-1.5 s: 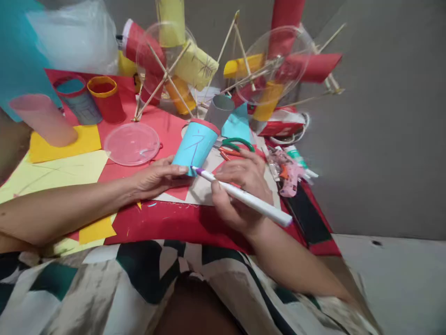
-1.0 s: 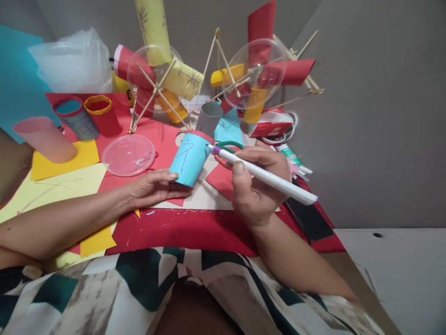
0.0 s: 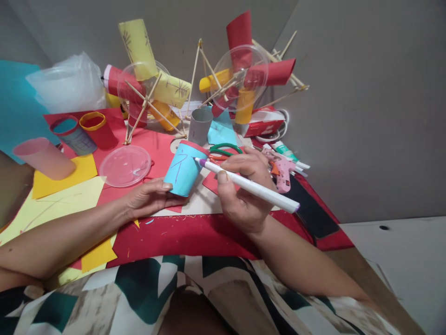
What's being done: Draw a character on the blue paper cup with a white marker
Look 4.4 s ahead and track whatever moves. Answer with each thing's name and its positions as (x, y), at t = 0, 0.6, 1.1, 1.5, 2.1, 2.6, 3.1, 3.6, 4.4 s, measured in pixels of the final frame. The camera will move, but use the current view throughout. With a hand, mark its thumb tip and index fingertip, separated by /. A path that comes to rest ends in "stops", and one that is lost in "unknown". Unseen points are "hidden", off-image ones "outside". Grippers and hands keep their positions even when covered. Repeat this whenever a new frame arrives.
white marker with purple tip: (247, 184) (244, 185) (249, 183) (249, 181) (241, 194) (237, 193) (244, 193) (249, 192) (240, 197)
left hand: (171, 186)/(183, 182) (171, 185)/(183, 181) (168, 183)/(182, 177) (166, 182)/(181, 177) (168, 182)/(182, 179) (169, 184)/(183, 179) (166, 183)/(182, 178) (164, 181)/(182, 176) (167, 185)/(181, 179)
right hand: (217, 172)/(218, 173) (216, 174)/(218, 175) (219, 172)/(223, 175) (220, 170)/(223, 175) (214, 181)/(211, 180) (210, 180)/(207, 181) (217, 176)/(215, 180) (218, 175)/(217, 178) (214, 181)/(210, 183)

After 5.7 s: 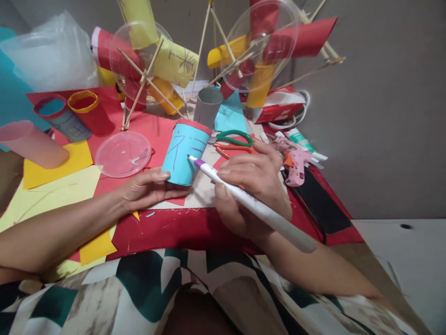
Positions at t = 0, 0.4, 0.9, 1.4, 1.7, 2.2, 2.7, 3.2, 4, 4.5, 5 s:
white marker with purple tip: (250, 202) (246, 199) (246, 209) (247, 197) (255, 195) (266, 192) (266, 193) (267, 202) (262, 200) (263, 202) (254, 203)
right hand: (215, 182)/(211, 182) (212, 178)/(210, 180) (210, 187)/(208, 193) (214, 179)/(210, 180) (220, 175)/(218, 177) (225, 173)/(223, 174) (227, 175)/(226, 177) (223, 182)/(223, 187) (223, 179)/(218, 181) (222, 179)/(218, 181) (217, 184)/(213, 189)

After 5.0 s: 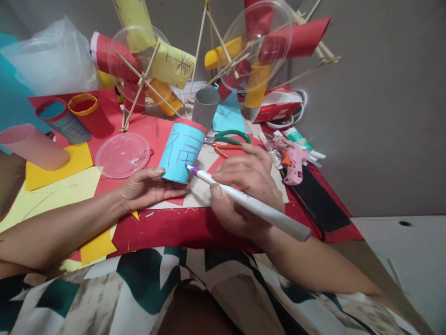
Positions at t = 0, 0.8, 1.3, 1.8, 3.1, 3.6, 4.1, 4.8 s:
blue paper cup with red rim: (182, 152) (183, 152) (179, 151) (174, 146) (19, 165) (22, 169) stops
white marker with purple tip: (248, 201) (242, 206) (249, 200) (266, 166) (206, 184) (200, 185) (200, 182) (210, 181)
left hand: (166, 172)/(182, 166) (168, 172)/(182, 168) (161, 170)/(180, 166) (167, 168)/(174, 159) (61, 182)/(26, 178) unknown
right hand: (213, 183)/(209, 188) (209, 187)/(205, 192) (214, 183)/(214, 187) (245, 165)/(246, 140) (187, 183)/(179, 174) (185, 183)/(176, 176) (186, 175)/(176, 170) (192, 179)/(183, 169)

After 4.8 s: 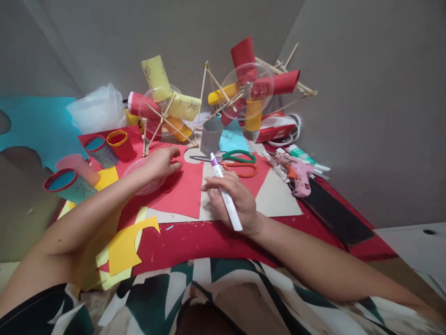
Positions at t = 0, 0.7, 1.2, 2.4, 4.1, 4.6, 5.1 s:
blue paper cup with red rim: (70, 187) (70, 187) (70, 187) (70, 187) (70, 187) (70, 187) (77, 194)
white marker with purple tip: (226, 193) (227, 193) (225, 190) (241, 188) (243, 197) (236, 190) (251, 197)
pink paper cup: (80, 167) (80, 167) (80, 167) (80, 167) (80, 139) (217, 197) (226, 191)
left hand: (179, 164)/(179, 159) (196, 159)/(198, 161) (191, 159)/(192, 160) (195, 164)/(197, 163) (72, 132)/(74, 139) (222, 208)/(215, 206) (70, 187)/(68, 185)
right hand: (209, 192)/(203, 183) (211, 195)/(203, 184) (210, 192)/(204, 183) (218, 187)/(214, 178) (215, 202)/(221, 181) (207, 218)/(217, 164) (212, 211)/(228, 163)

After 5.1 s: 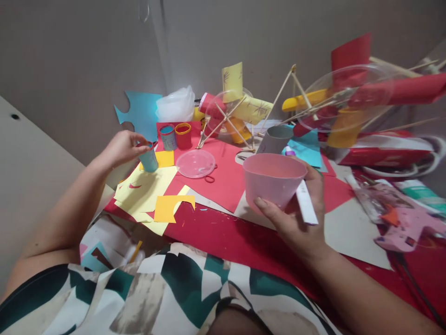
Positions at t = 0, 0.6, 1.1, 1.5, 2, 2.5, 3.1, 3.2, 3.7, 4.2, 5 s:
blue paper cup with red rim: (148, 157) (154, 150) (149, 154) (158, 146) (154, 148) (153, 143) stops
white marker with purple tip: (302, 194) (306, 192) (311, 192) (308, 193) (307, 192) (296, 182) (286, 172) (287, 171) (299, 169) (297, 169) (310, 176)
pink paper cup: (274, 182) (274, 181) (279, 179) (279, 181) (279, 181) (271, 176) (256, 170) (257, 169) (257, 162) (260, 176) (255, 176)
left hand: (149, 149)/(147, 148) (144, 146)/(143, 145) (141, 126)/(147, 131) (148, 140)/(148, 140) (149, 143)/(151, 141) (236, 190)/(236, 157) (260, 165)/(259, 159) (261, 166)/(261, 159) (259, 175)/(258, 155) (262, 191)/(267, 168) (262, 195)/(265, 165)
right hand: (252, 196)/(286, 157) (254, 196)/(290, 156) (257, 192)/(291, 154) (255, 194)/(288, 155) (254, 194)/(286, 155) (254, 186)/(287, 153) (252, 178)/(279, 148) (253, 177)/(282, 148) (262, 173)/(299, 143) (258, 176)/(292, 144) (271, 168)/(281, 158)

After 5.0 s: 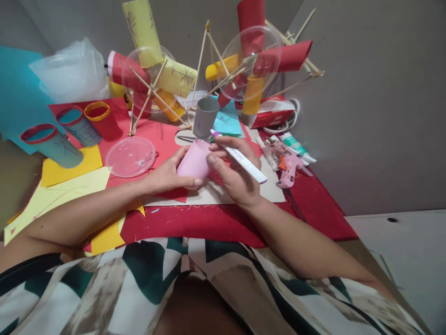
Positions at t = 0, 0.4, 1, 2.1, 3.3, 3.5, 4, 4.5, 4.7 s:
white marker with purple tip: (238, 156) (245, 150) (247, 147) (235, 145) (241, 146) (242, 145) (244, 149) (247, 144) (249, 149)
left hand: (205, 184)/(201, 149) (203, 174)/(199, 152) (200, 172)/(202, 150) (189, 157)/(204, 164) (198, 176)/(194, 148) (196, 177)/(193, 150) (195, 176)/(190, 147) (198, 166)/(204, 157) (197, 164)/(201, 158)
right hand: (206, 156)/(212, 141) (216, 149)/(221, 133) (224, 143)/(228, 127) (218, 147)/(221, 124) (212, 153)/(227, 123) (211, 152)/(225, 123) (217, 150)/(225, 127) (218, 150)/(233, 121) (220, 146)/(228, 126)

